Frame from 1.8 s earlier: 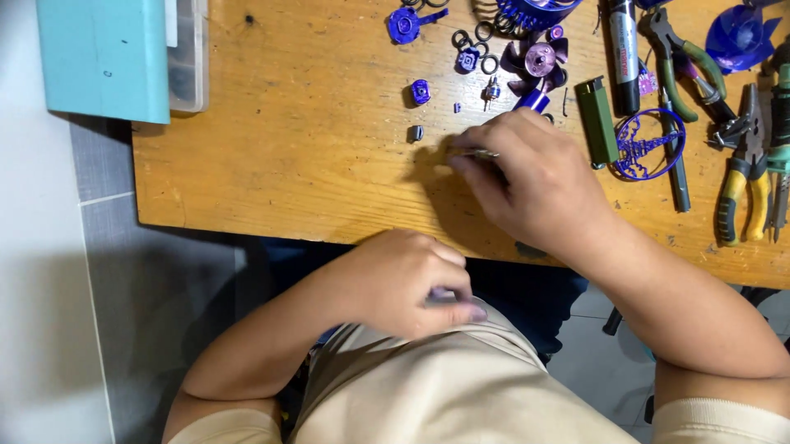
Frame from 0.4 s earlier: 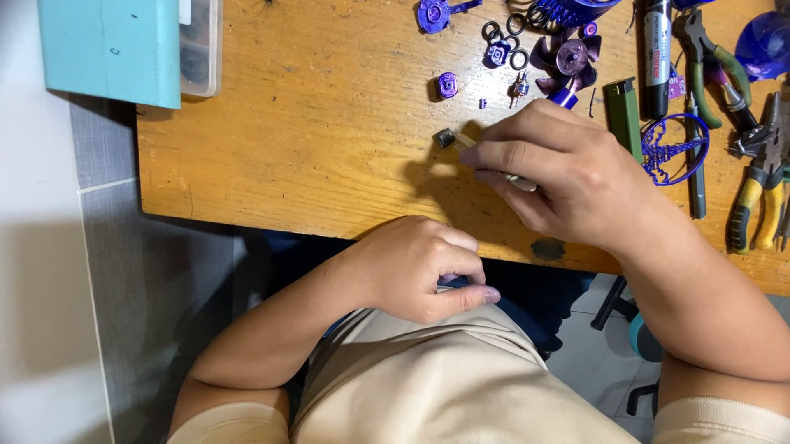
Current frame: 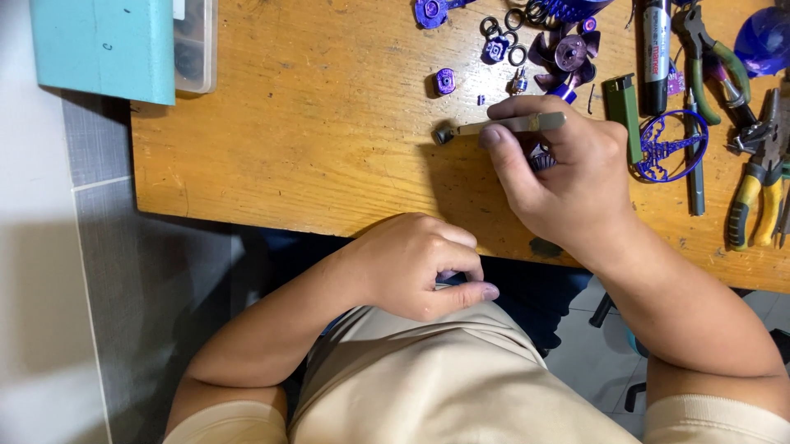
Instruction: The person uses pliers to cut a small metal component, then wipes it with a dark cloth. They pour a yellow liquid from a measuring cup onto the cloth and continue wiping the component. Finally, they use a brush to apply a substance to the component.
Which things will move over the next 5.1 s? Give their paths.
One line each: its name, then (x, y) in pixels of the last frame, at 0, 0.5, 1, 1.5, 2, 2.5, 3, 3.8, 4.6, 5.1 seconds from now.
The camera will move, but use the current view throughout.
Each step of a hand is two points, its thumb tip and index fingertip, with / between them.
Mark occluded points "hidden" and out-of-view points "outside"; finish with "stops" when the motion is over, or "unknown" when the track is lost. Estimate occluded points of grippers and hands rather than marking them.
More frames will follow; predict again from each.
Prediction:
metal tweezers: (509, 125) (486, 142) (487, 131) (473, 152) (452, 189) (554, 130) (783, 86) (650, 50) (607, 92) (607, 92)
small grey metal motor casing: (443, 133) (441, 135) (437, 137) (424, 149) (438, 95) (438, 95) (438, 95) hidden hidden hidden
small motor rotor with shaft: (518, 83) (518, 83) (518, 83) (518, 83) (518, 83) (518, 83) (518, 83) (518, 83) (602, 44) (617, 42)
left hand: (493, 293)/(469, 289) (493, 294)/(470, 290) (491, 293)/(467, 289) (492, 294)/(466, 289) (492, 298)/(457, 286) (490, 293)/(458, 284) (521, 208)/(518, 193) (518, 93)/(494, 79) (586, 46)/(549, 43) (604, 55)/(582, 47)
right hand: (494, 127)/(499, 117) (478, 144)/(467, 126) (472, 135)/(472, 122) (464, 151)/(459, 144) (448, 197)/(438, 184) (536, 125)/(522, 119) (746, 55)/(728, 51) (637, 89)/(649, 55) unknown

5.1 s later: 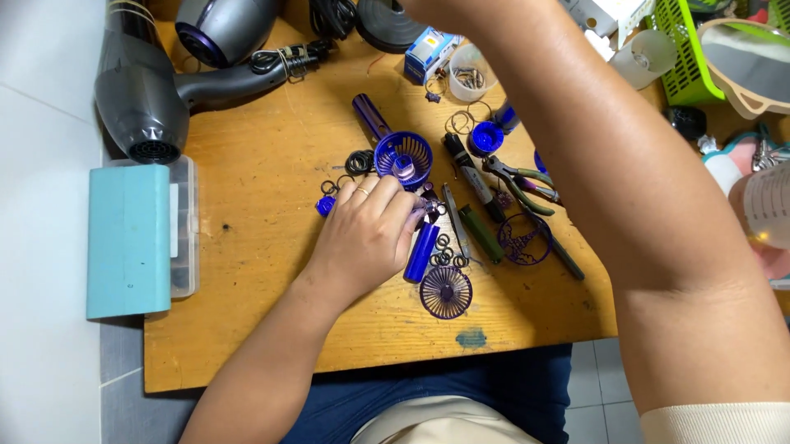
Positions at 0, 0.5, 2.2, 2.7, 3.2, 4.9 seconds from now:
small motor rotor with shaft: (423, 205) (432, 203) (441, 219) (445, 223) (444, 236) (439, 228)
dark navy cloth: hidden (590, 95) (590, 95) (590, 95) hidden (440, 280)
left hand: (420, 212)/(412, 209) (421, 209)/(414, 205) (433, 221)/(426, 216) (435, 225)/(433, 218) (433, 233)/(427, 228) (434, 238)/(453, 225)

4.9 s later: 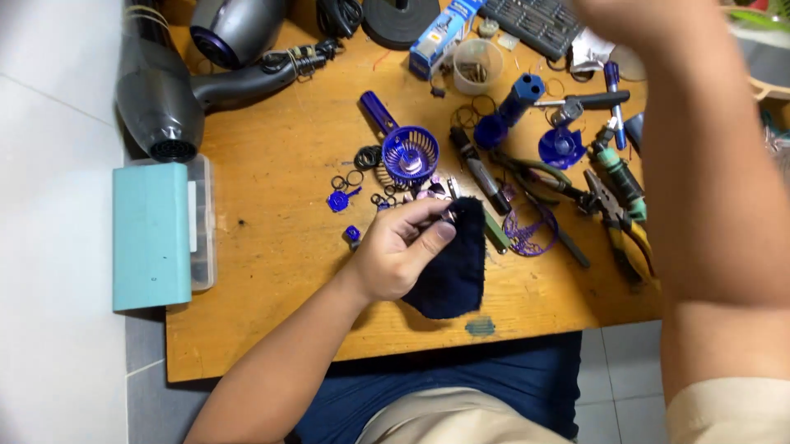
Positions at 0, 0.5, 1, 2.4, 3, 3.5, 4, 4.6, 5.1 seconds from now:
small motor rotor with shaft: (449, 216) (446, 218) (436, 208) (462, 215) (459, 219) (464, 226) (459, 220) (459, 223) (459, 227)
dark navy cloth: (452, 265) (447, 257) (447, 248) (482, 231) (480, 227) (472, 240) (486, 230) (479, 239) (475, 237)
left hand: (445, 225)/(462, 212) (443, 227)/(458, 213) (436, 217)/(450, 204) (449, 221)/(442, 226) (442, 224)/(438, 229) (448, 227)/(444, 232) (443, 224)/(439, 234) stops

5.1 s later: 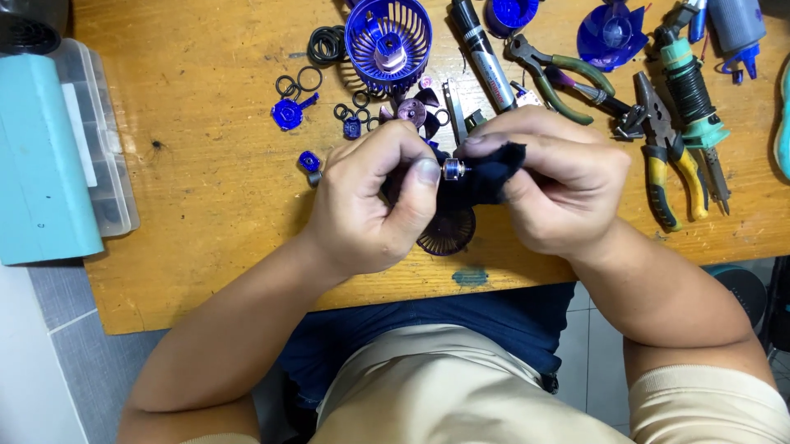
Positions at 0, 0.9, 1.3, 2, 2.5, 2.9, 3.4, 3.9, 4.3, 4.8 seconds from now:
small motor rotor with shaft: (453, 169) (526, 144) (530, 139) (501, 148) (481, 155) (479, 158) (570, 113) (476, 158) (469, 152) (461, 161)
dark navy cloth: (475, 181) (507, 184) (451, 205) (463, 223) (461, 222) (463, 229) (491, 179) (453, 192) (451, 206) (458, 206)
left hand: (428, 166)/(423, 182) (437, 155)/(467, 121) (389, 178)/(447, 141) (454, 171)/(464, 161) (446, 166)/(450, 157) (443, 166)/(447, 161) (417, 155)/(461, 127) (416, 137)/(440, 119) (447, 162)/(449, 165) (436, 168)/(450, 169)
right hand: (500, 169)/(477, 147) (558, 161)/(541, 129) (570, 152)/(555, 125) (518, 169)/(508, 151) (514, 170)/(500, 149) (515, 164)/(504, 144) (588, 142)/(598, 99) (523, 158)/(501, 140) (494, 155)/(484, 148) (499, 167)/(474, 160)

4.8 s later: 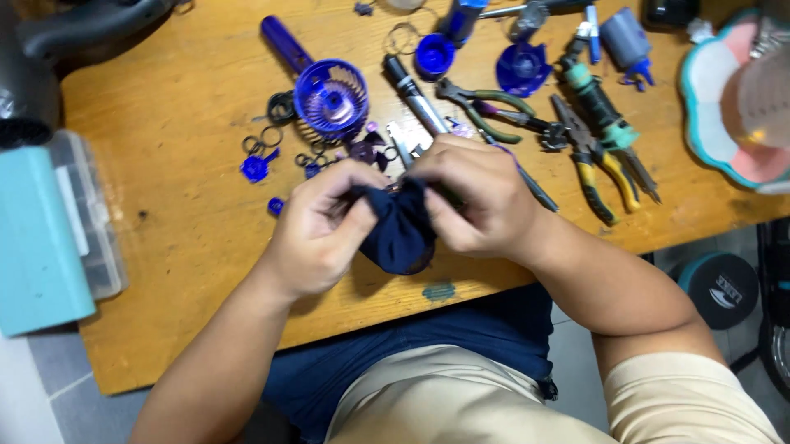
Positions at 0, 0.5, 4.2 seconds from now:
small motor rotor with shaft: (394, 187) (379, 206) (329, 165)
dark navy cloth: (397, 226) (383, 254) (334, 223)
clear plastic measuring cup: (760, 99) outside (497, 266)
left hand: (376, 196)/(389, 195) (357, 212)/(361, 217) (310, 183)/(322, 180)
right hand: (419, 189)/(404, 185) outside outside/(501, 371)

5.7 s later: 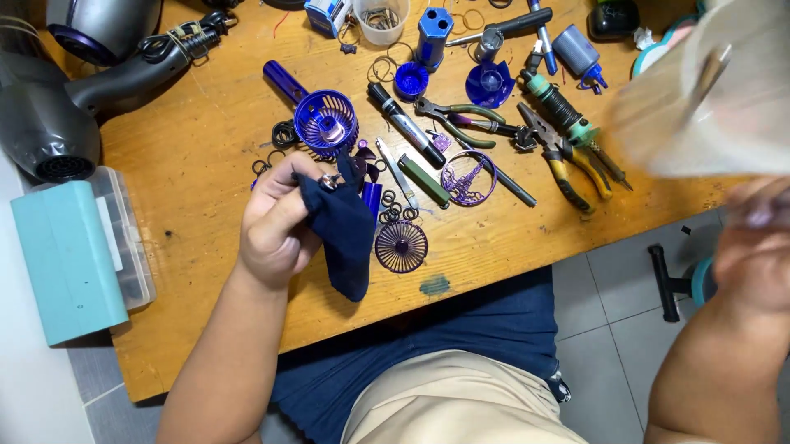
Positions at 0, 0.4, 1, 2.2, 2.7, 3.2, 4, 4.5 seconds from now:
small motor rotor with shaft: (330, 181) (338, 195) (352, 203) hidden (387, 177) (377, 174) (387, 179) hidden
dark navy cloth: (342, 228) (351, 231) (355, 228) (400, 188) (399, 194) (408, 204) (397, 199) (395, 205)
left hand: (312, 192)/(320, 185) (330, 208)/(336, 202) (330, 211)/(342, 202) (365, 194)/(365, 186) (362, 188)/(367, 177) (355, 187)/(359, 181) (359, 193)/(370, 179) (360, 187)/(370, 179)

